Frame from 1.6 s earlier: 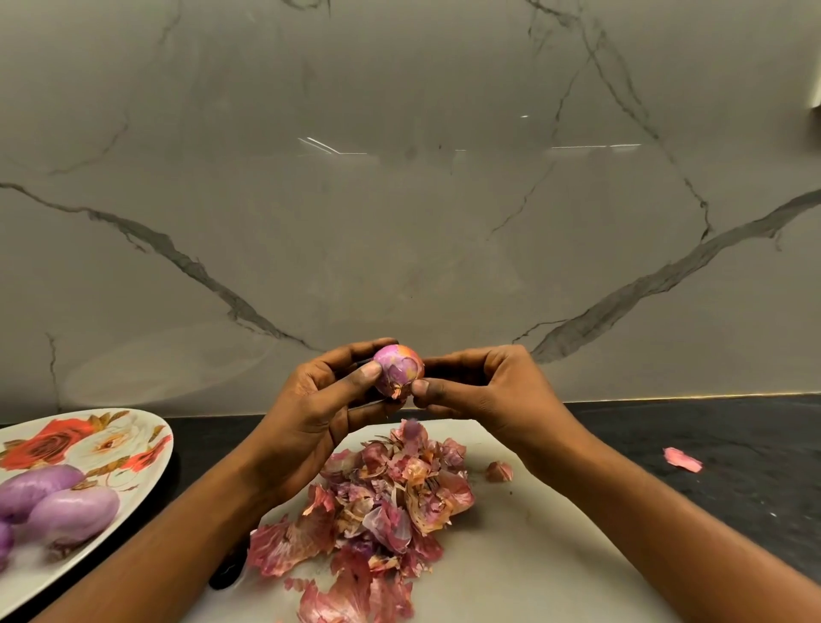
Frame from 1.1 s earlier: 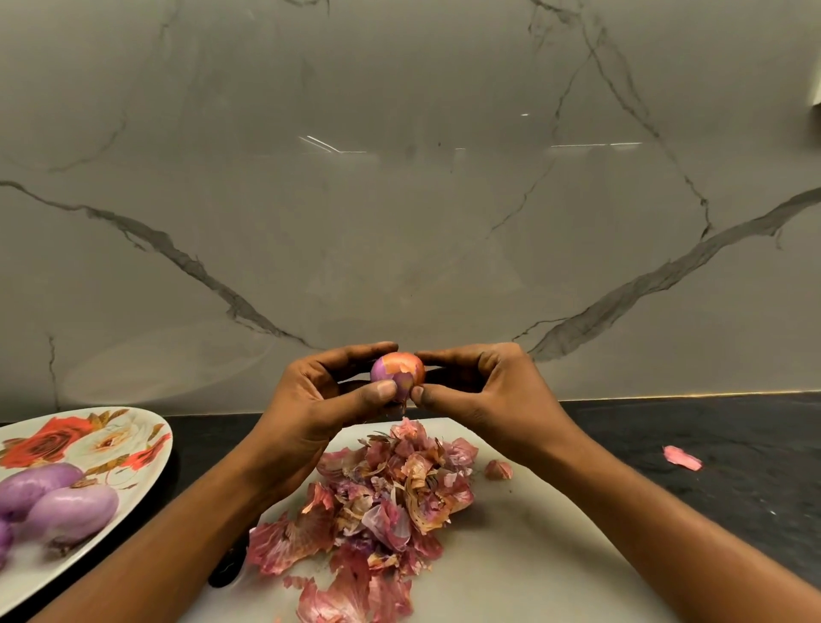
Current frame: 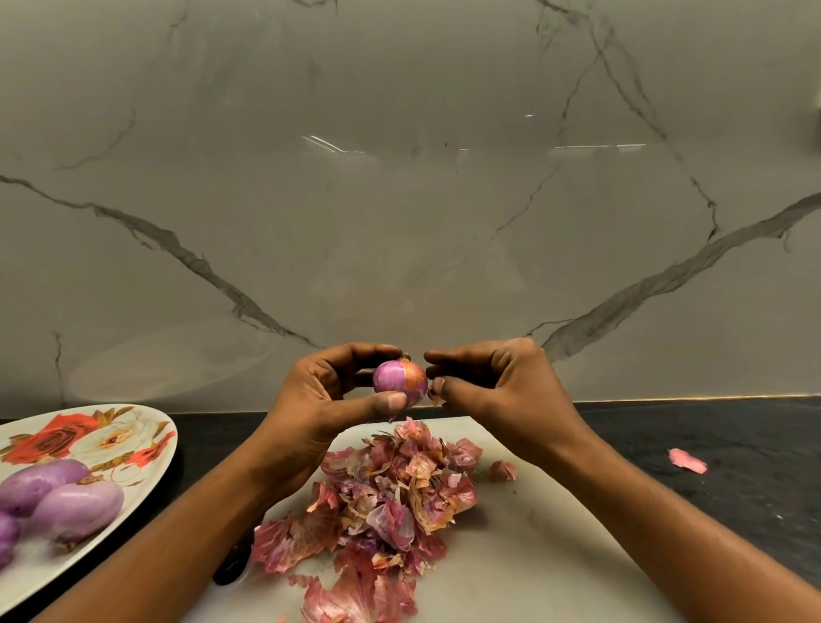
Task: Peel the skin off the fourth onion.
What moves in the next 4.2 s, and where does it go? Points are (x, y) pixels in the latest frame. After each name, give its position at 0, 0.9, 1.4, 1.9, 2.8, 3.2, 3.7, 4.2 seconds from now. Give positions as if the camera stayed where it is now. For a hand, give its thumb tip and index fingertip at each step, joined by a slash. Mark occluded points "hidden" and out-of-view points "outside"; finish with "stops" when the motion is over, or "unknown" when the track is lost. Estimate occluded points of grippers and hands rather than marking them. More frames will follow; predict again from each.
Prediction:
left hand: (406, 407)/(396, 355) (402, 421)/(407, 373) (397, 413)/(402, 362) (396, 416)/(402, 364) (384, 378)/(392, 341) (385, 389)/(396, 355) (377, 365)/(400, 351) (384, 378)/(407, 364)
right hand: (440, 382)/(430, 355) (413, 408)/(412, 384) (440, 375)/(425, 352) (433, 378)/(422, 361) (439, 376)/(433, 356) (435, 371)/(427, 354) (441, 374)/(435, 356) (422, 401)/(419, 354)

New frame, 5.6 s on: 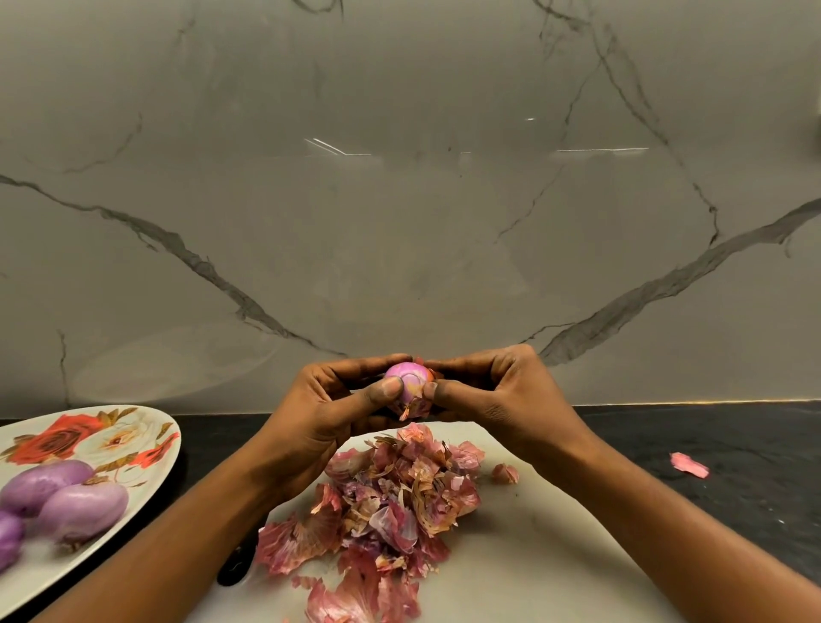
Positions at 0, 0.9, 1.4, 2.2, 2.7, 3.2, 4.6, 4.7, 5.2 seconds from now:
left hand: (390, 390)/(407, 363) (395, 374)/(398, 349) (396, 401)/(395, 357) (386, 372)/(398, 354) (397, 395)/(408, 363) (407, 415)/(410, 369) (415, 395)/(410, 363) (409, 390)/(410, 364) (390, 363)/(410, 352)
right hand: (433, 391)/(424, 366) (440, 375)/(437, 375) (435, 390)/(431, 381) (446, 384)/(446, 380) (429, 391)/(425, 360) (419, 398)/(409, 378) (438, 389)/(426, 369) (443, 388)/(428, 373) (438, 395)/(423, 385)

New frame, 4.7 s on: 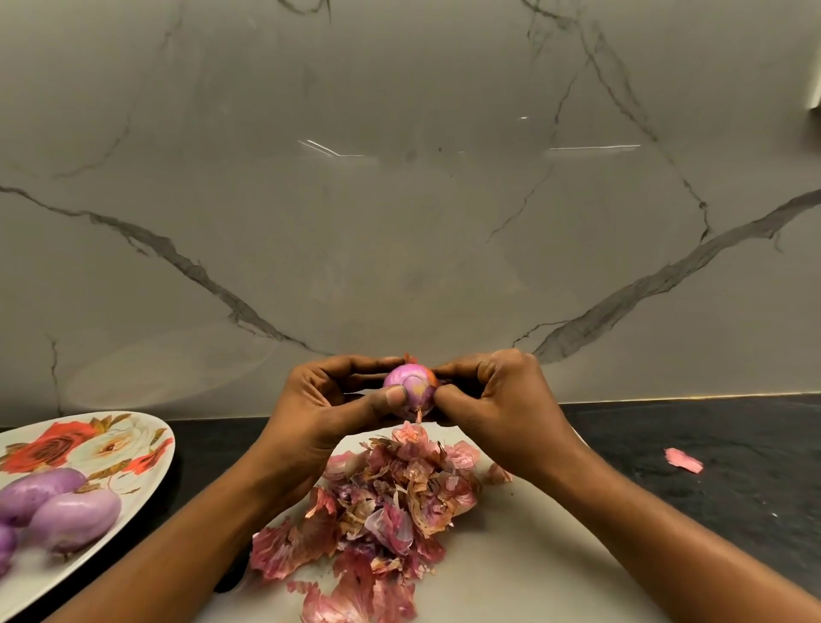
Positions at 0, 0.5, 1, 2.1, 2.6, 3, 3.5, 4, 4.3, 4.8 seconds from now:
small purple onion: (410, 389) (396, 384) (396, 391) (392, 383) (400, 382) (405, 397) (405, 398) (389, 366) (399, 372) (407, 389)
left hand: (402, 391)/(404, 365) (383, 364)/(403, 353) (378, 368)/(407, 354) (372, 371)/(399, 356) (384, 370)/(403, 357) (402, 403)/(406, 371) (404, 397)/(406, 371) (374, 360)/(388, 338) (381, 368)/(389, 348) (404, 413)/(397, 371)
right hand: (437, 388)/(422, 373) (433, 395)/(417, 386) (423, 396)/(410, 381) (430, 387)/(427, 406) (414, 407)/(408, 381) (418, 413)/(413, 394) (436, 392)/(420, 388) (444, 383)/(428, 387) (413, 401)/(411, 377) (419, 404)/(411, 373)

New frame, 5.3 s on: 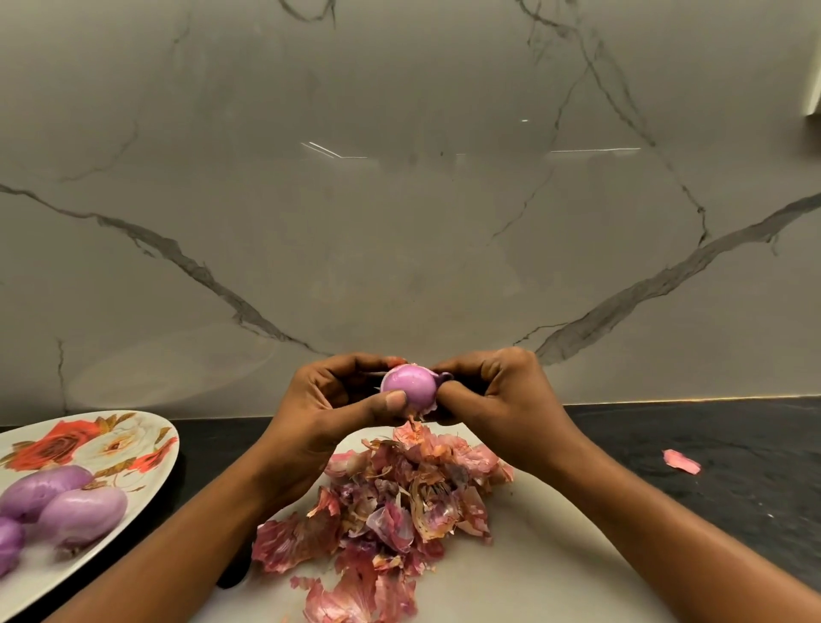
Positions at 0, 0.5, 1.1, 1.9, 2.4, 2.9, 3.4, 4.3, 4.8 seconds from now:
small purple onion: (409, 389) (401, 373) (405, 387) (401, 378) (404, 387) (406, 380) (390, 385) (400, 398) (392, 379)
left hand: (405, 402)/(404, 368) (383, 382)/(393, 347) (398, 406)/(399, 363) (396, 390)/(395, 355) (406, 403)/(400, 366) (397, 382)/(403, 357) (393, 397)/(401, 363) (405, 406)/(406, 371) (380, 374)/(391, 352)
right hand: (442, 385)/(425, 377) (430, 389)/(418, 373) (422, 406)/(413, 366) (423, 395)/(413, 355) (422, 398)/(414, 366) (442, 383)/(427, 368) (417, 403)/(415, 374) (432, 393)/(421, 396) (414, 408)/(409, 379)

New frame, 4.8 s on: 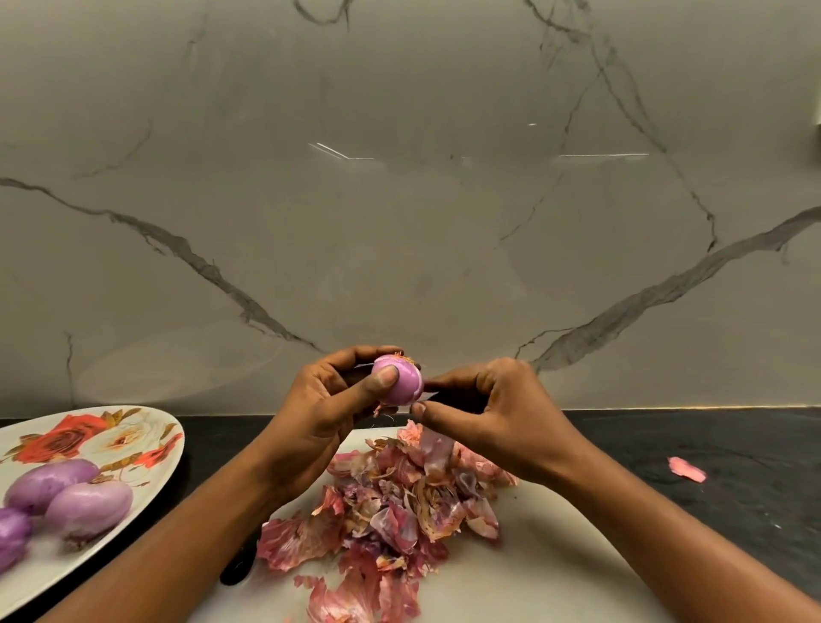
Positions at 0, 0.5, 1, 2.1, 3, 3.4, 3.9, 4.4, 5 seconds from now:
small purple onion: (398, 380) (412, 396) (410, 391) (408, 392) (405, 397) (410, 407) (402, 393) (399, 392) (393, 381)
left hand: (387, 375)/(397, 353) (405, 399)/(410, 374) (398, 382)/(414, 362) (404, 409)/(409, 365) (403, 426)/(409, 375) (413, 442)/(415, 386) (407, 427)/(405, 370) (399, 414)/(403, 371) (383, 379)/(399, 370)
right hand: (420, 410)/(415, 380) (431, 410)/(416, 377) (442, 384)/(431, 370) (448, 371)/(437, 365) (425, 394)/(415, 374) (421, 405)/(417, 396) (446, 381)/(413, 340) (428, 404)/(423, 382) (427, 405)/(426, 397)

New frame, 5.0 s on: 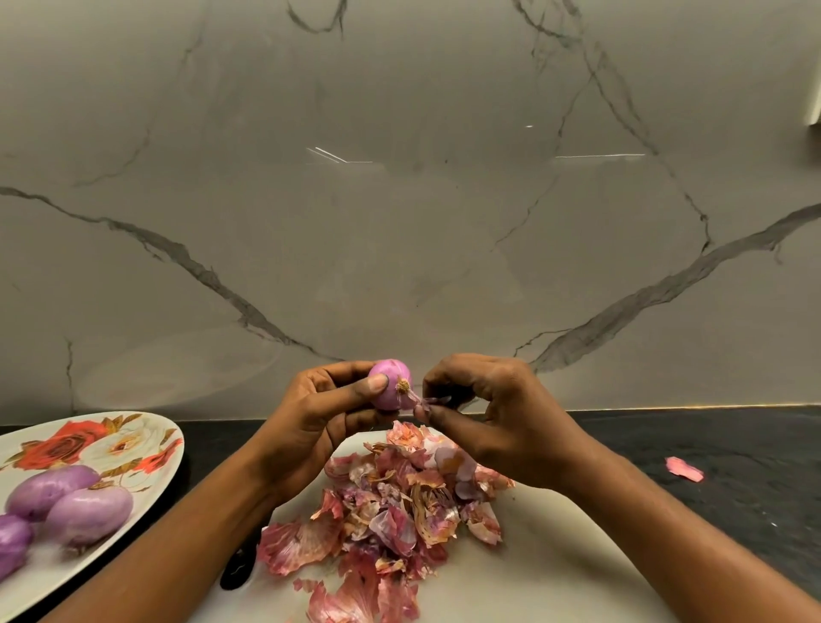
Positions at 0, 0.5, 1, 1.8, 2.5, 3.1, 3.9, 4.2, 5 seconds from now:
small purple onion: (390, 384) (392, 381) (399, 389) (400, 396) (397, 390) (392, 390) (394, 392) (402, 398) (399, 390)
left hand: (380, 383)/(396, 373) (394, 385)/(395, 365) (401, 406)/(395, 367) (390, 405)/(398, 374) (407, 411)/(400, 368) (398, 389)/(395, 363) (400, 388)/(398, 372) (402, 400)/(398, 378) (398, 388)/(396, 368)
right hand: (424, 408)/(423, 400) (423, 406)/(421, 369) (427, 404)/(422, 387) (426, 398)/(419, 375) (433, 389)/(422, 366) (419, 413)/(404, 365) (423, 396)/(415, 375) (415, 398)/(415, 387) (425, 390)/(418, 384)

